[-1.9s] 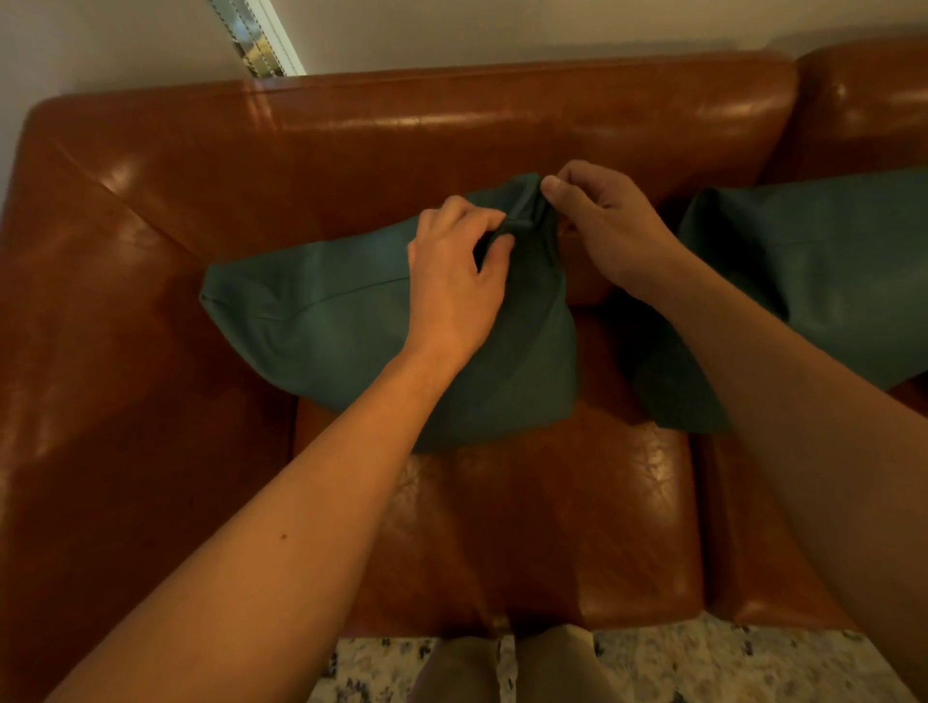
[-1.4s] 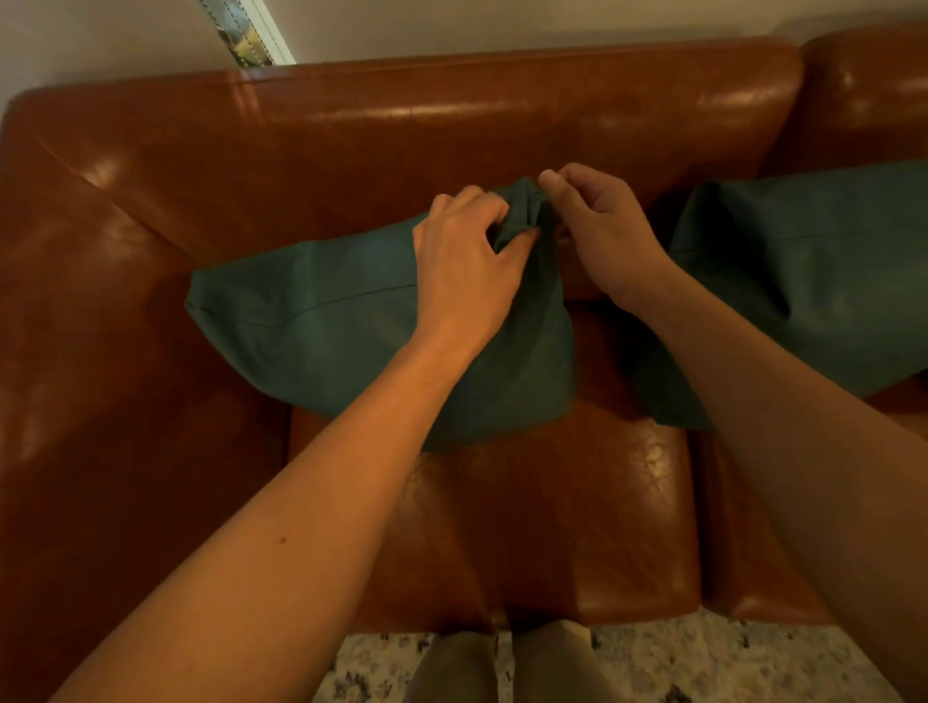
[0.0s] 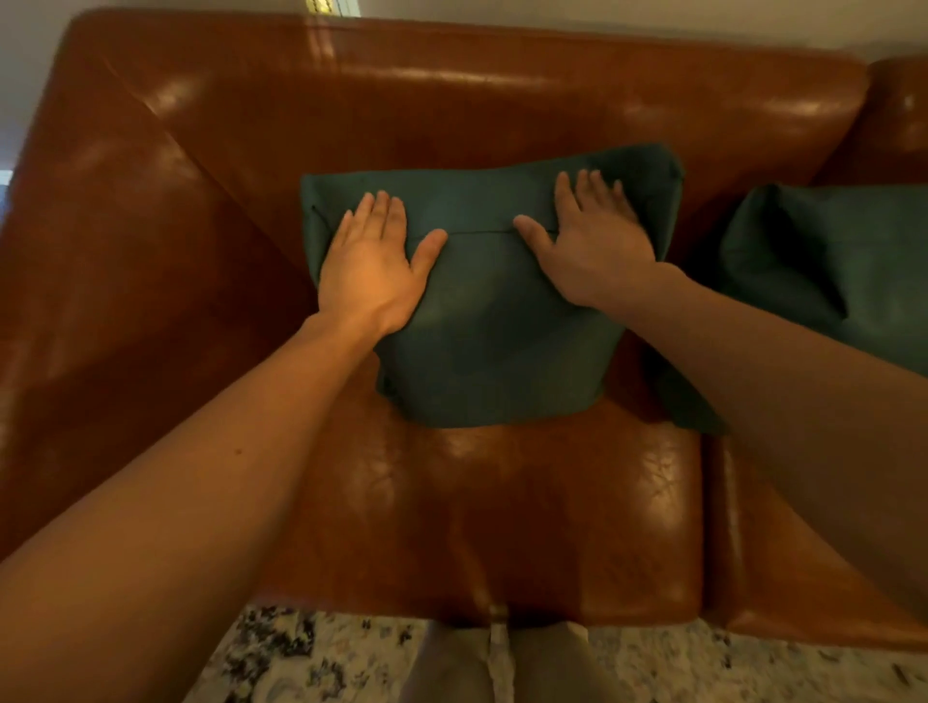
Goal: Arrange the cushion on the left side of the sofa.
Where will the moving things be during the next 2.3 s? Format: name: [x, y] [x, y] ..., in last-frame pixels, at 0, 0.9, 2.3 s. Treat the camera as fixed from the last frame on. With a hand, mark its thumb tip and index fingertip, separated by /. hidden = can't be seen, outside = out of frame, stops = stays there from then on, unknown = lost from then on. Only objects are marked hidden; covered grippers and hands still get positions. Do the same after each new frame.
left hand: [436, 232]/[389, 197] [390, 233]/[377, 188] unknown
right hand: [521, 220]/[569, 174] [417, 231]/[432, 191] [443, 218]/[455, 178]

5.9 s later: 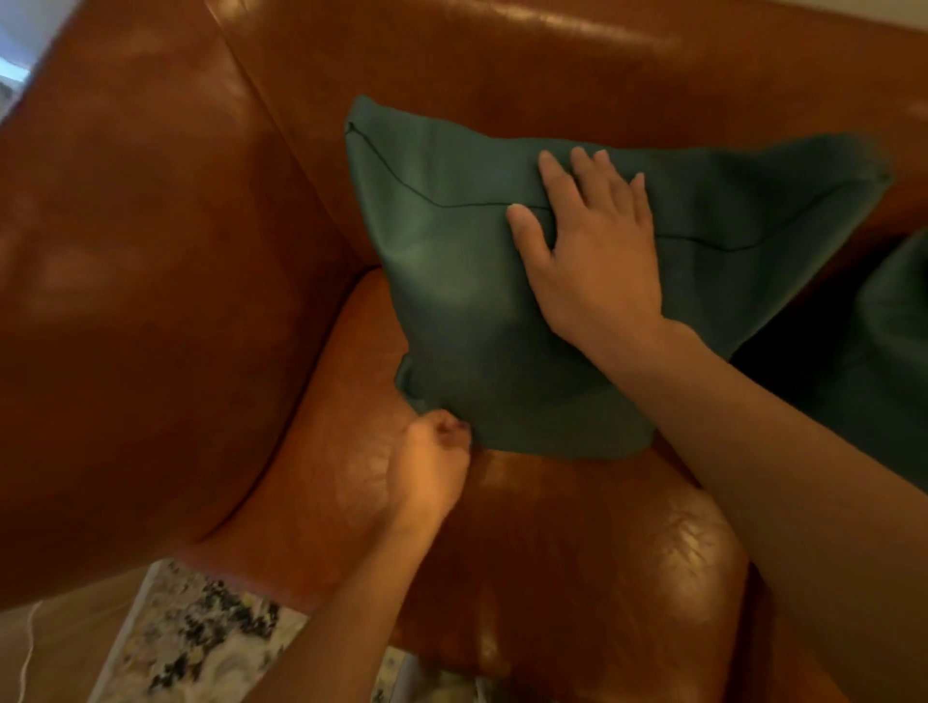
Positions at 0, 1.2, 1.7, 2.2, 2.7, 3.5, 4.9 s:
teal cushion: [573, 287] [588, 262] [600, 260] [529, 269] [538, 263] [586, 285] [555, 318]
left hand: [457, 423]/[465, 443] [714, 226]/[708, 186] [734, 239]/[706, 207] [775, 279]/[751, 210] [794, 269]/[775, 207] [651, 353]/[632, 274] [513, 338]/[496, 355]

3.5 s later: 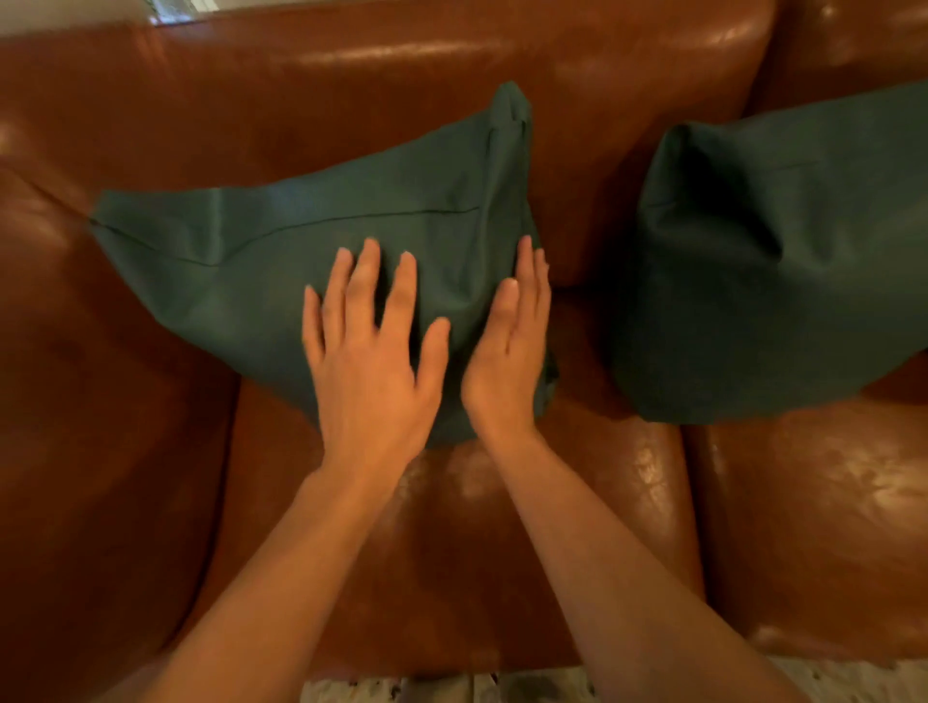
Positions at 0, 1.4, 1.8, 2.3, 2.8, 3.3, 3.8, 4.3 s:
teal cushion: [362, 275] [315, 312] [355, 284] [376, 268] [387, 277] [387, 277] [376, 288] [359, 283]
left hand: [437, 314]/[403, 253] [309, 342]/[310, 363] [305, 378]/[334, 374] [376, 415]/[397, 413] [432, 475]/[433, 461] [286, 424]/[294, 412] [227, 351]/[272, 341] [239, 376]/[270, 382]
right hand: [515, 287]/[532, 246] [341, 342]/[357, 356] [435, 343]/[426, 370] [458, 403]/[454, 408] [431, 473]/[433, 463] [538, 367]/[544, 349] [537, 296]/[541, 297] [572, 344]/[570, 357]

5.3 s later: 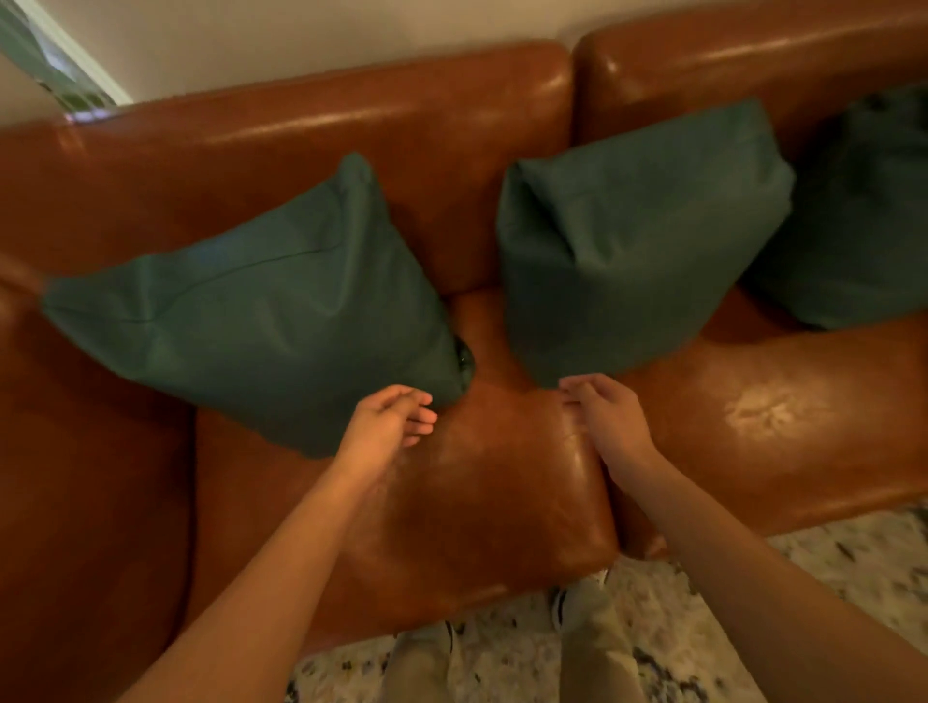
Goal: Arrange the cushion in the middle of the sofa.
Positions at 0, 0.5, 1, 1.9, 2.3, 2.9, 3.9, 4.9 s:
left hand: [416, 394]/[431, 402] [524, 262]/[544, 272] [525, 220]/[513, 206] [482, 209]/[490, 211] [521, 189]/[520, 190] [513, 195]/[511, 204] [500, 185]/[499, 201] [531, 185]/[530, 206]
right hand: [577, 384]/[558, 384] [651, 203]/[638, 205] [586, 186]/[581, 158] [592, 181]/[587, 157] [591, 182]/[586, 159] [592, 184]/[586, 161] [592, 191]/[587, 167] [592, 198]/[588, 171]

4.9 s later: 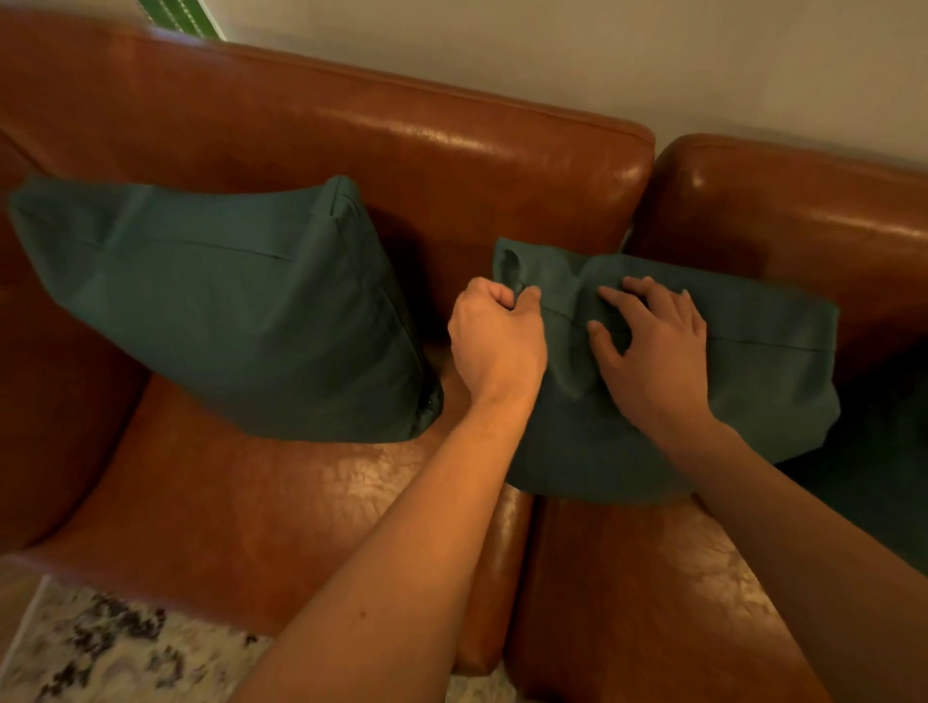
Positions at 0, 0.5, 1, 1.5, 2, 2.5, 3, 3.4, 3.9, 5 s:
teal cushion: [652, 374] [651, 370] [654, 380] [660, 382] [647, 384] [640, 386] [660, 387] [673, 381] [686, 381] [695, 384]
left hand: [528, 281]/[513, 305] [511, 294]/[498, 302] [507, 319]/[507, 333] [518, 288]/[513, 297] [504, 294]/[500, 309] [489, 302]/[491, 323] [697, 362]/[690, 336] [815, 370]/[815, 340] [763, 385]/[773, 349] [768, 383]/[758, 357]
right hand: [596, 320]/[609, 287] [583, 289]/[590, 275] [529, 260]/[540, 266] [500, 235]/[517, 272] [519, 285]/[524, 301] [621, 341]/[623, 323] [856, 416]/[855, 397] [797, 383]/[787, 373] [788, 385]/[768, 386] [846, 386]/[842, 388]

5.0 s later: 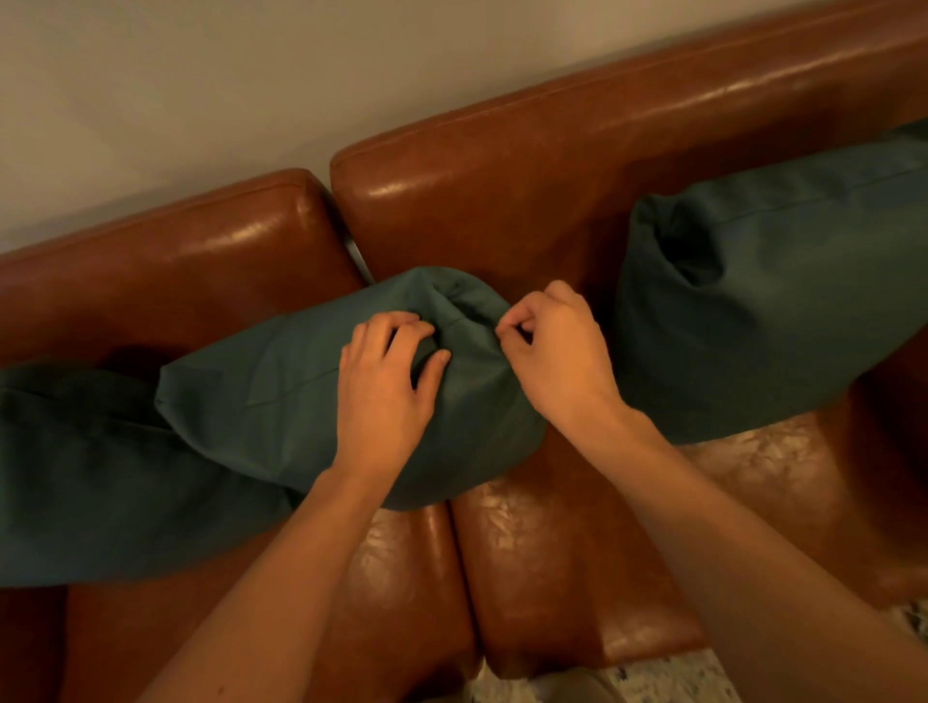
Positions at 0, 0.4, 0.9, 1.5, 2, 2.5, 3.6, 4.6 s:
left hand: [442, 351]/[428, 333] [487, 312]/[482, 292] [468, 351]/[471, 342] [438, 341]/[436, 338] [441, 285]/[445, 298] [436, 289]/[445, 300] [483, 315]/[468, 302] [523, 327]/[486, 288]
right hand: [503, 322]/[500, 326] [522, 325]/[521, 327] [507, 311]/[497, 296] [487, 283]/[485, 285] [485, 282]/[481, 286] [442, 306]/[467, 303] [496, 270]/[504, 277] [508, 274]/[496, 280]

